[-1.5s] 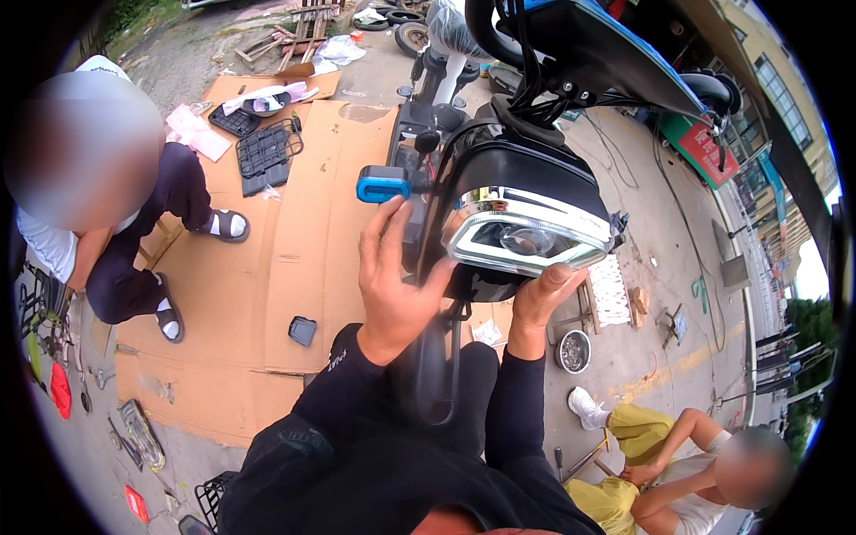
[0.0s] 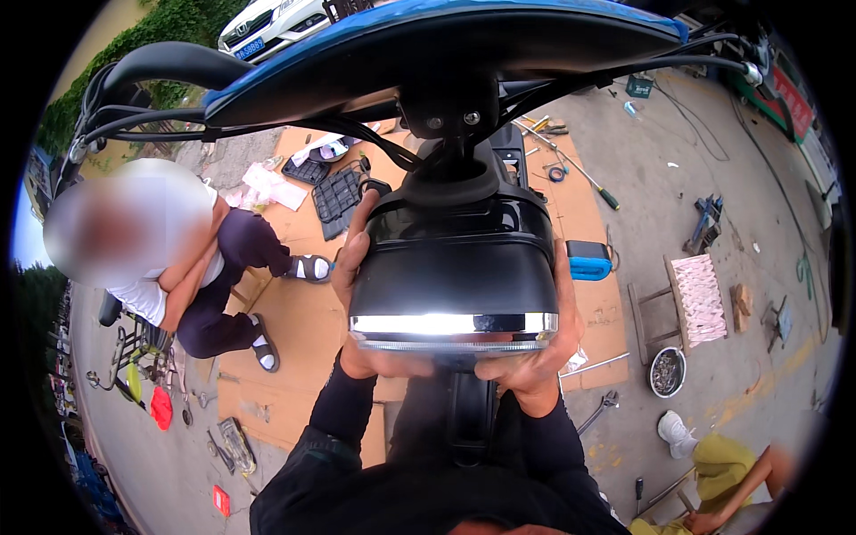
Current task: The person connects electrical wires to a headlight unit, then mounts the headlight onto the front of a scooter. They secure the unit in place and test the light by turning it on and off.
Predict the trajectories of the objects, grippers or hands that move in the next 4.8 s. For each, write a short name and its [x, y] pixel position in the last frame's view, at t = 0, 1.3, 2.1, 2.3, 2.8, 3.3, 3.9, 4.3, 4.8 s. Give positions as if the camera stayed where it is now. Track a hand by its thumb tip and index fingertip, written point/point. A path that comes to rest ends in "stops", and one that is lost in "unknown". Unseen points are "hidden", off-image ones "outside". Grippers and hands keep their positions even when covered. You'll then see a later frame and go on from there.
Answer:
black headlight unit with chrome trim: [452, 281] [391, 262] [385, 246] [383, 246] [377, 242] [442, 248] [502, 239] [534, 240] [537, 244]
left hand: [440, 368]/[361, 211] [327, 317]/[295, 220] [266, 307]/[260, 216] [261, 302]/[254, 219] [261, 301]/[249, 233] [433, 327]/[353, 188] [476, 330]/[384, 224] [466, 320]/[429, 275] [461, 327]/[438, 272]
right hand: [458, 359]/[562, 240] [473, 344]/[559, 272] [474, 346]/[490, 294] [472, 344]/[504, 302] [482, 343]/[507, 300] [492, 317]/[523, 279] [541, 301]/[544, 269] [568, 307]/[558, 278] [556, 312]/[565, 274]

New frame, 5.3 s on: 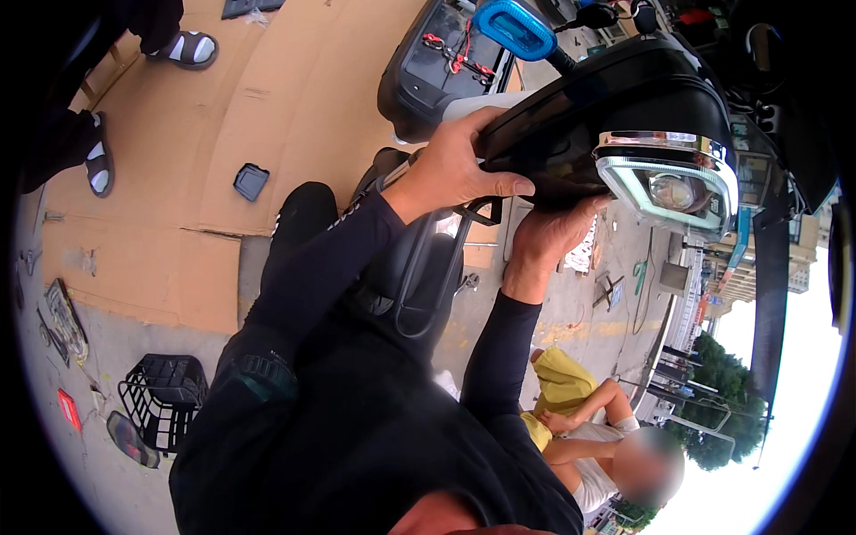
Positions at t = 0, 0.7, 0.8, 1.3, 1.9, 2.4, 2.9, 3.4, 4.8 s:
black headlight unit with chrome trim: [635, 140] [616, 130] [621, 133] [607, 130] [564, 110] [520, 73] [531, 60] [553, 86] [570, 97]
left hand: [535, 191]/[519, 122] [533, 173]/[510, 112] [548, 174]/[518, 101] [548, 146]/[515, 80] [517, 133]/[494, 83] [460, 114]/[463, 82] [481, 104]/[472, 65] [504, 115]/[493, 81] [538, 113]/[514, 62]
right hand: [606, 203]/[593, 161] [609, 189]/[595, 147] [616, 188]/[599, 140] [577, 189]/[564, 157] [557, 171]/[551, 147] [563, 160]/[547, 136] [564, 157]/[550, 130] [690, 272]/[699, 219] [688, 212]/[678, 188]

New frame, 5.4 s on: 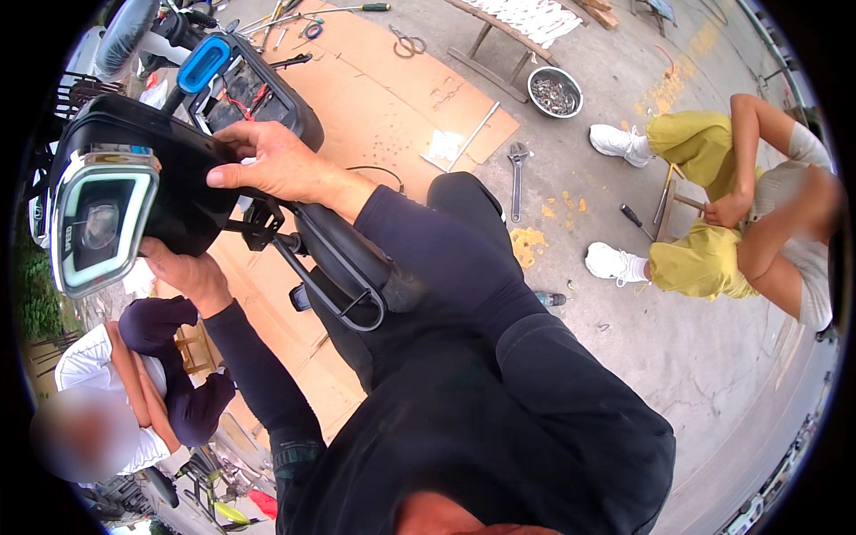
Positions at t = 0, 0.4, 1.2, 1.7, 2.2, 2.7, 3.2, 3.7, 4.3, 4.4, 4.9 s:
black headlight unit with chrome trim: [134, 187] [148, 186] [158, 169] [150, 173] [144, 188] [140, 193] [129, 212] [118, 209] [143, 185] [149, 174] [163, 176]
teal cordless drill: [547, 298] [547, 298] [547, 298] [547, 298] [547, 298] [547, 298] [547, 298] [536, 300] [540, 300] [541, 299] [554, 215]
left hand: [138, 245]/[146, 204] [159, 238]/[155, 210] [168, 226]/[164, 208] [158, 232]/[162, 203] [152, 240]/[156, 210] [139, 237]/[143, 202] [131, 239]/[132, 228] [117, 237]/[119, 218] [141, 241]/[143, 204] [143, 235]/[146, 196] [145, 237]/[147, 206]
right hand: [213, 187]/[216, 145] [232, 178]/[229, 139] unknown

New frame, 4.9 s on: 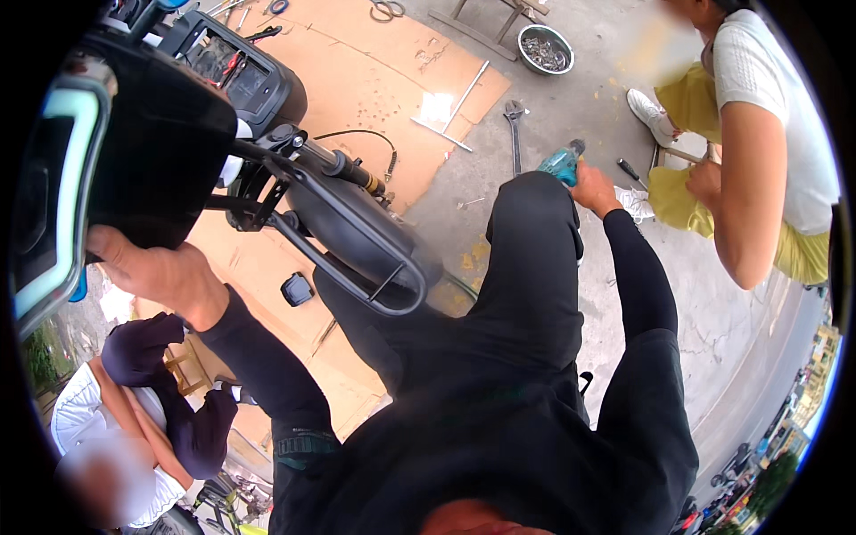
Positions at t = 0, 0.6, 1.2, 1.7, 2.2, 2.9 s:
black headlight unit with chrome trim: [114, 154] [87, 296] [109, 300] [117, 354] [73, 318] [80, 273]
teal cordless drill: [563, 166] [511, 147] [523, 161] [510, 161] [473, 137] [559, 148]
small clear plastic bag of screws: [435, 107] [435, 107] [452, 75] [462, 42] stops
left hand: [92, 238]/[97, 204] [67, 344]/[63, 306] [78, 290]/[79, 297] [100, 390]/[95, 361] [108, 358]/[104, 325] [120, 308]/[121, 276]
right hand: [570, 190]/[581, 174] [516, 150]/[513, 136] [451, 85]/[458, 82] [530, 177]/[516, 150] [494, 141]/[474, 123] [577, 163]/[568, 141]

